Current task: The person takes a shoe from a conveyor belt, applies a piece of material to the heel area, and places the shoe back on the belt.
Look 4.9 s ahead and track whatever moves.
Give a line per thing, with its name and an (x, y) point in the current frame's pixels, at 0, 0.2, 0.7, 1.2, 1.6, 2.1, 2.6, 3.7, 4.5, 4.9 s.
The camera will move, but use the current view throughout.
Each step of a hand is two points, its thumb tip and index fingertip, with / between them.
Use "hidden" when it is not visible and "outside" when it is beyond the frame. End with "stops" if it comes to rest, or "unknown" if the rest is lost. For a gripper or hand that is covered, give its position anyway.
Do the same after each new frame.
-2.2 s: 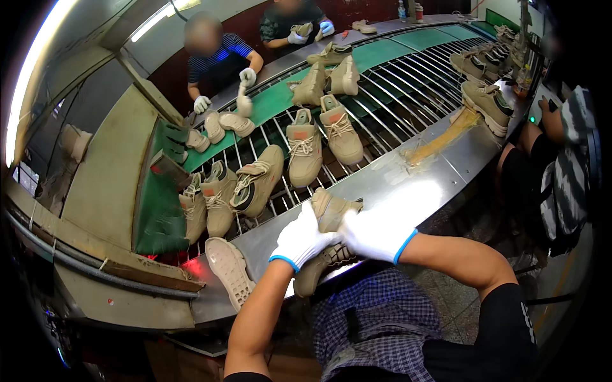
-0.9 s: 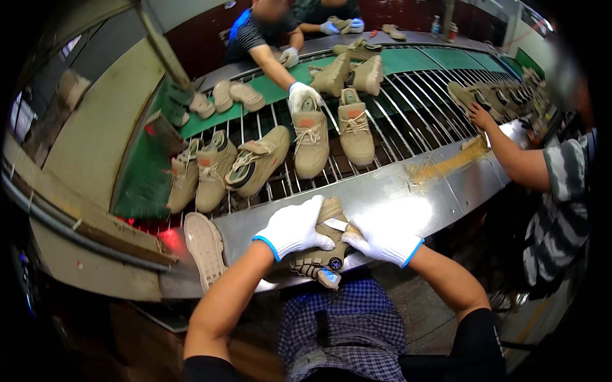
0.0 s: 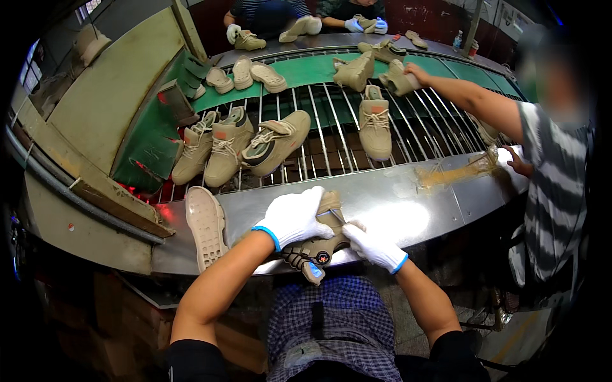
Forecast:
tan shoe with black dial and dark laces: (316, 237) (312, 237) (298, 236) (297, 234) (295, 241) (282, 235) (282, 237) (283, 257) (425, 145) (419, 120)
small knife with wooden handle: (342, 223) (345, 223) (331, 221) (345, 200) (316, 196) (370, 202) (280, 243) (372, 208) stops
left hand: (331, 232)/(318, 196) (329, 233)/(317, 197) (319, 232)/(310, 196) (317, 232)/(308, 195) (319, 238)/(306, 207) (263, 235)/(259, 208) (264, 229)/(269, 216) (224, 215)/(235, 217) (259, 243)/(256, 240) (266, 248)/(257, 236)
right hand: (345, 228)/(343, 235) (343, 233)/(354, 227) (329, 232)/(339, 225) (339, 219)/(351, 199) (307, 219)/(329, 204) (364, 209)/(369, 193) (293, 255)/(289, 233) (324, 232)/(325, 232) (451, 149)/(423, 145) (378, 127)/(400, 110)

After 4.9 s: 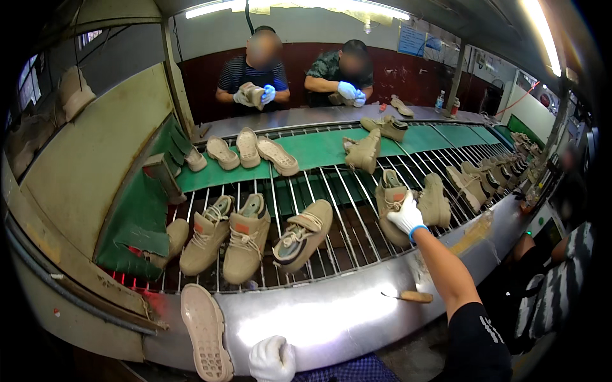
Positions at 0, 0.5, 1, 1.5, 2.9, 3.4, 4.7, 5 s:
tan lace-up shoe upper with orange label: (392, 208) (360, 219) (345, 360) outside outside outside outside outside
beige rubber sole: (207, 332) (207, 332) (207, 332) (212, 334) (340, 362) (334, 360) outside outside
left hand: (290, 347)/(279, 337) (287, 347)/(277, 336) (235, 323)/(228, 313) (212, 293)/(212, 286) (324, 377)/(334, 363) (321, 377)/(327, 361) (256, 380)/(244, 365) (246, 374)/(253, 369)
right hand: (389, 213)/(409, 193) (384, 199)/(380, 199) (327, 354)/(325, 349) outside (364, 380)/outside (362, 377)/outside (267, 379)/(262, 368) outside/(287, 380)

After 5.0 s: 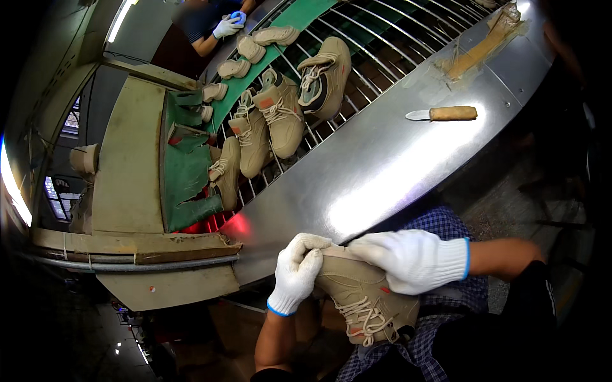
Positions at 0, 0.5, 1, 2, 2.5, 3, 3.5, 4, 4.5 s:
tan lace-up shoe upper with orange label: (366, 298) (370, 308) (354, 312) (377, 300) (383, 296) (380, 299) (379, 301) (341, 317) (336, 315)
beige rubber sole: (352, 255) (357, 267) (348, 266) (354, 254) (365, 269) (358, 274) (368, 265) (326, 302) (315, 265)
left hand: (317, 251)/(325, 243) (321, 266)/(327, 251) (298, 261)/(317, 253) (363, 249)/(348, 232) (375, 242)/(368, 229) (370, 263)/(372, 227) (373, 287)/(372, 256) (338, 247)/(345, 240) (308, 273)/(332, 259)
right hand: (384, 271)/(356, 245) (381, 271)/(358, 253) (384, 296)/(356, 274) (390, 239)/(380, 207) (394, 249)/(379, 217) (397, 256)/(380, 221) (396, 251)/(381, 206) (347, 266)/(325, 198) (316, 313)/(309, 232)

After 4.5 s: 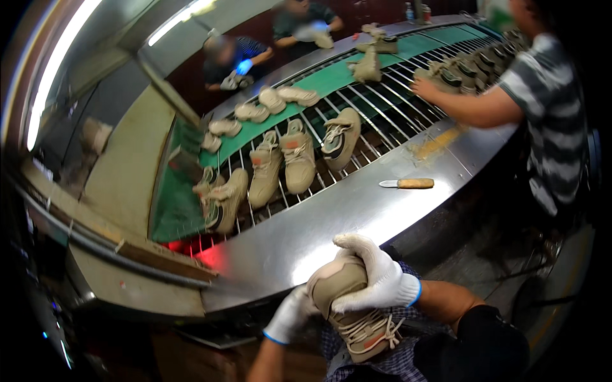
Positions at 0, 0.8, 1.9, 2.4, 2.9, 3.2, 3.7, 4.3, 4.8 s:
small knife with wooden handle: (408, 183) (408, 183) (408, 183) (408, 183) (402, 179) (377, 177) (301, 205) (316, 209) (319, 212)
tan lace-up shoe upper with orange label: (356, 310) (383, 282) (368, 272) (373, 276) (323, 240) (316, 232) (320, 230) stops
beige rubber sole: (327, 277) (388, 291) (382, 294) (389, 295) (313, 220) (300, 217) (303, 211) stops
left hand: (311, 292)/(328, 285) (373, 263)/(368, 245) (383, 307)/(362, 291) (345, 294)/(335, 275) (306, 267)/(295, 272) (326, 260)/(283, 248) (326, 247)/(297, 221) (316, 252)/(293, 226) (319, 249)/(293, 219)
right hand: (336, 312)/(338, 236) (389, 303)/(389, 250) (389, 315)/(382, 275) (390, 312)/(376, 283) (416, 184)/(411, 173) (381, 183)/(385, 175) (312, 217)/(318, 202) (324, 222)/(341, 207) (323, 217)/(340, 205)

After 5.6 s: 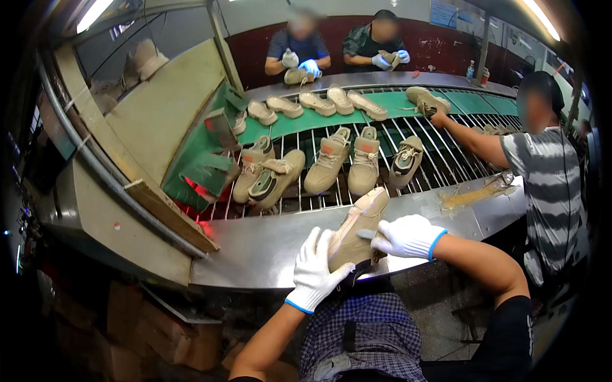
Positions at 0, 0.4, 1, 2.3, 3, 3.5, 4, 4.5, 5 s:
small knife with wooden handle: (375, 236) (356, 254) (413, 229) (373, 228) (373, 235) (414, 224) (424, 227) stops
tan lace-up shoe upper with orange label: (356, 237) (357, 235) (355, 241) (350, 247) (352, 248) (354, 256) (342, 270) (354, 225) (357, 277)
beige rubber sole: (349, 217) (348, 220) (360, 204) (348, 221) (353, 224) (356, 231) (336, 253) (371, 203) (363, 254)
left hand: (350, 267)/(325, 232) (349, 272)/(334, 239) (377, 223)/(365, 187) (339, 231)/(338, 221) (344, 238)/(339, 231) (338, 250)/(341, 240) (361, 293)/(382, 281) (362, 241)/(333, 209) (370, 317)/(383, 305)
right hand: (374, 241)/(389, 234) (358, 264)/(374, 256) (404, 236)/(415, 224) (371, 234)/(384, 234) (375, 247)/(386, 238) (411, 235)/(415, 227) (386, 239)/(375, 242) (377, 220)/(386, 196) (380, 278)/(377, 269)

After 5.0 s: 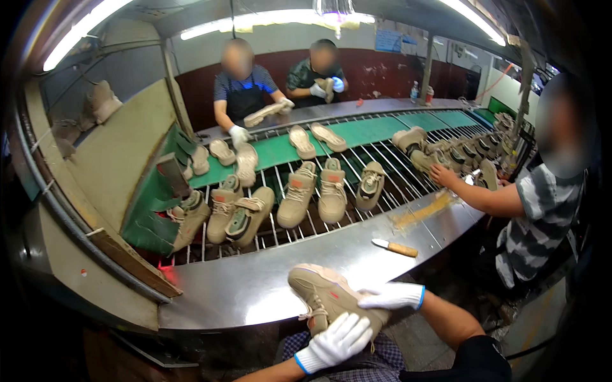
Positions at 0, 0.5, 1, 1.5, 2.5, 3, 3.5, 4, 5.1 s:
tan lace-up shoe upper with orange label: (337, 306) (383, 210) (406, 169) stops
beige rubber sole: (339, 284) (404, 225) (417, 171) (417, 171) (417, 171) (417, 171) (417, 171) (417, 171) hidden
beige rubber sole: (247, 164) (247, 164) (247, 164) (247, 164) (247, 164) (252, 161) (212, 217) (259, 282) (281, 271)
left hand: (359, 341)/(369, 328) (274, 306)/(260, 290) (256, 291)/(244, 280) (251, 289)/(237, 277) (256, 190)/(252, 179) (250, 177)/(241, 172) (227, 256)/(222, 232) (289, 323)/(286, 311) (217, 190)/(212, 186)
right hand: (360, 304)/(355, 295) (413, 206)/(386, 207) (326, 267)/(325, 260) (292, 241)/(293, 239) (273, 232)/(272, 234) (269, 236)/(268, 235) (254, 275)/(245, 263) (259, 219)/(261, 201) (301, 183)/(309, 172)

